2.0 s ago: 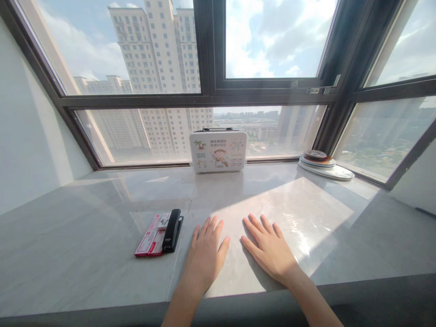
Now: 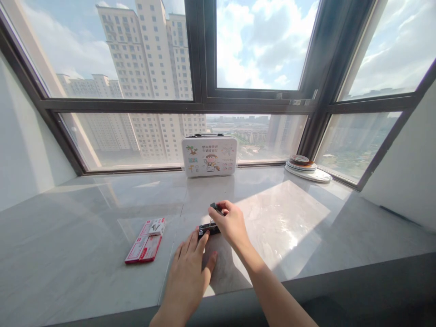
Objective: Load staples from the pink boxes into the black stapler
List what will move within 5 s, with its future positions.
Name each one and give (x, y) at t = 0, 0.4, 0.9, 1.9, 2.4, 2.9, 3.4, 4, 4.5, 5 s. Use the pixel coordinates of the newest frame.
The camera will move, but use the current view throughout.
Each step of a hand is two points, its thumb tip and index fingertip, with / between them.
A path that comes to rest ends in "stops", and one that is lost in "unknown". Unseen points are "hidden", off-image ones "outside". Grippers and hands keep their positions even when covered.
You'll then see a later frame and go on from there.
black stapler: (211, 226) (224, 224) (224, 224) (224, 224) (224, 224) (224, 225) (224, 231) (226, 230) (219, 233) (221, 232)
pink staple box with red logo: (151, 248) (151, 248) (190, 256) (214, 253) (226, 248) (223, 251) stops
silver strip of staples: hidden hidden hidden hidden (233, 246) (226, 250) (210, 235) hidden hidden hidden
left hand: (210, 253)/(209, 233) (199, 248)/(194, 232) (186, 262)/(194, 248) (207, 260)/(209, 237) (208, 249)/(207, 239) (201, 237)/(197, 230) (203, 247)/(206, 243) (206, 244)/(205, 241) (206, 246)/(208, 243) (205, 246)/(209, 236)
right hand: (213, 210)/(215, 210) (261, 213)/(255, 213) (237, 242)/(237, 252) (224, 246)/(222, 251) (241, 246)/(237, 237) (227, 256)/(224, 252) (213, 234)/(211, 235) (226, 240)/(228, 238) (224, 227)/(228, 227) (225, 230)/(227, 233)

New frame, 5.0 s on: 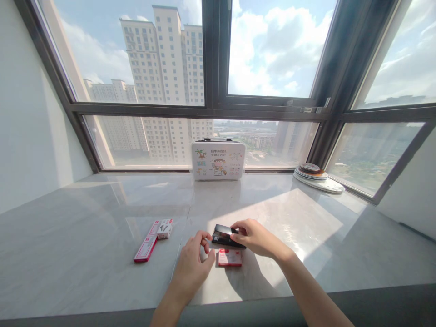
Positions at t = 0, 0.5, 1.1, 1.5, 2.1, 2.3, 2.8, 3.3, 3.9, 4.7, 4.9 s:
black stapler: (228, 237) (247, 237) (234, 243) (234, 245) (233, 243) (233, 243) (235, 243) stops
pink staple box with red logo: (230, 258) (207, 251) (224, 251) (223, 255) (223, 255) (223, 255) (223, 255) (223, 255) (223, 255) (223, 255) hidden
pink staple box: (145, 250) (145, 250) (145, 250) (145, 250) (180, 264) (208, 252) (226, 250) (228, 253) stops
pink staple box: (155, 229) (155, 229) (155, 229) (155, 229) (155, 229) (155, 229) (155, 229) (152, 230) (189, 255) (226, 249) (226, 249)
left hand: (212, 250)/(216, 241) (203, 264)/(214, 239) (223, 267)/(223, 236) (189, 241)/(188, 230) (185, 273)/(186, 249) (212, 265)/(211, 241) (231, 270)/(231, 242) (152, 232)/(156, 223) (187, 267)/(184, 245) (215, 249)/(208, 228) (171, 220)/(162, 233)
right hand: (233, 236)/(234, 239) (247, 236)/(246, 232) (234, 245)/(230, 245) (241, 235)/(239, 235) (232, 250)/(235, 239) (232, 250)/(235, 239) (233, 251)/(234, 244) (249, 233)/(245, 233) (239, 245)/(238, 236) (242, 245)/(245, 232) (231, 267)/(239, 238)

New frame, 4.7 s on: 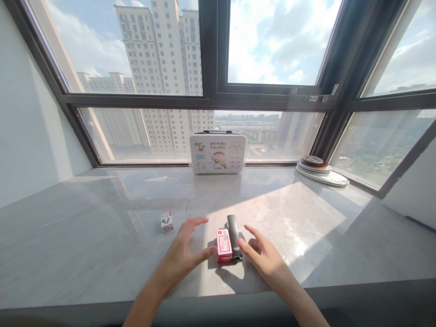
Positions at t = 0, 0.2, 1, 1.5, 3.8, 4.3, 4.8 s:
black stapler: (234, 237) (235, 236) (230, 234) (271, 228) (306, 227) stops
pink staple box: (225, 258) (225, 258) (220, 259) (266, 249) (297, 238) stops
pink staple box: (224, 243) (224, 243) (220, 242) (262, 236) (299, 231) stops
small white printed box: (167, 221) (168, 220) (218, 222) (255, 218) (285, 216) stops
left hand: (212, 243)/(206, 221) (168, 213)/(159, 226) (216, 224)/(205, 245) (257, 222)/(253, 241) unknown
right hand: (240, 239)/(244, 226) (228, 261)/(238, 232) (226, 264)/(227, 245) (270, 256)/(268, 244) (237, 238)/(241, 252) (238, 239)/(241, 253) (237, 241)/(235, 246)

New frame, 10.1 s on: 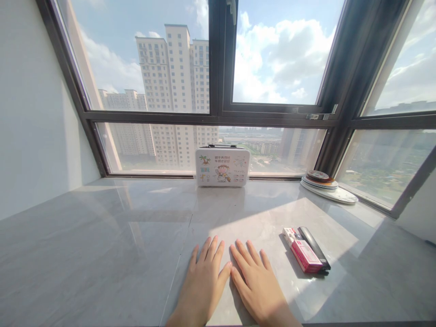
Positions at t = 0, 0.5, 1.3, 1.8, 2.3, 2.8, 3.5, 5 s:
black stapler: (315, 249) (315, 249) (315, 249) (315, 249) (315, 249) (308, 247) (247, 256) (275, 264)
pink staple box: (306, 262) (306, 262) (306, 262) (306, 262) (306, 262) (306, 262) (208, 267) (184, 242)
pink staple box: (307, 253) (307, 253) (307, 253) (307, 253) (307, 253) (307, 253) (208, 255) (164, 267)
small white printed box: (292, 235) (292, 235) (292, 235) (292, 235) (292, 235) (292, 235) (213, 236) (217, 229)
left hand: (226, 267)/(229, 249) (225, 266)/(228, 247) (225, 266)/(228, 247) (226, 267)/(228, 247) (227, 267)/(228, 250) (229, 265)/(226, 245) (213, 258)/(205, 241) (215, 272)/(212, 262)

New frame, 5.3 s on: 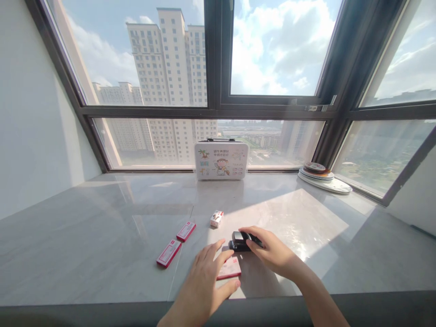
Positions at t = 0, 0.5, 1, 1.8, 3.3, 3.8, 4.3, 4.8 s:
black stapler: (245, 242) (230, 244) (247, 244) (241, 237) (247, 245) (247, 245) (248, 246) (233, 242)
left hand: (233, 283)/(234, 255) (220, 282)/(225, 255) (220, 278)/(221, 261) (218, 276)/(219, 263) (215, 275)/(222, 246) (214, 264)/(210, 266) (224, 264)/(226, 261) (229, 258)/(227, 257)
right hand: (248, 241)/(239, 232) (232, 227)/(233, 233) (254, 249)/(256, 265) (232, 245)/(232, 245) (229, 269)/(226, 272) (251, 257)/(258, 267) (265, 257)/(273, 262) (238, 233)/(245, 233)

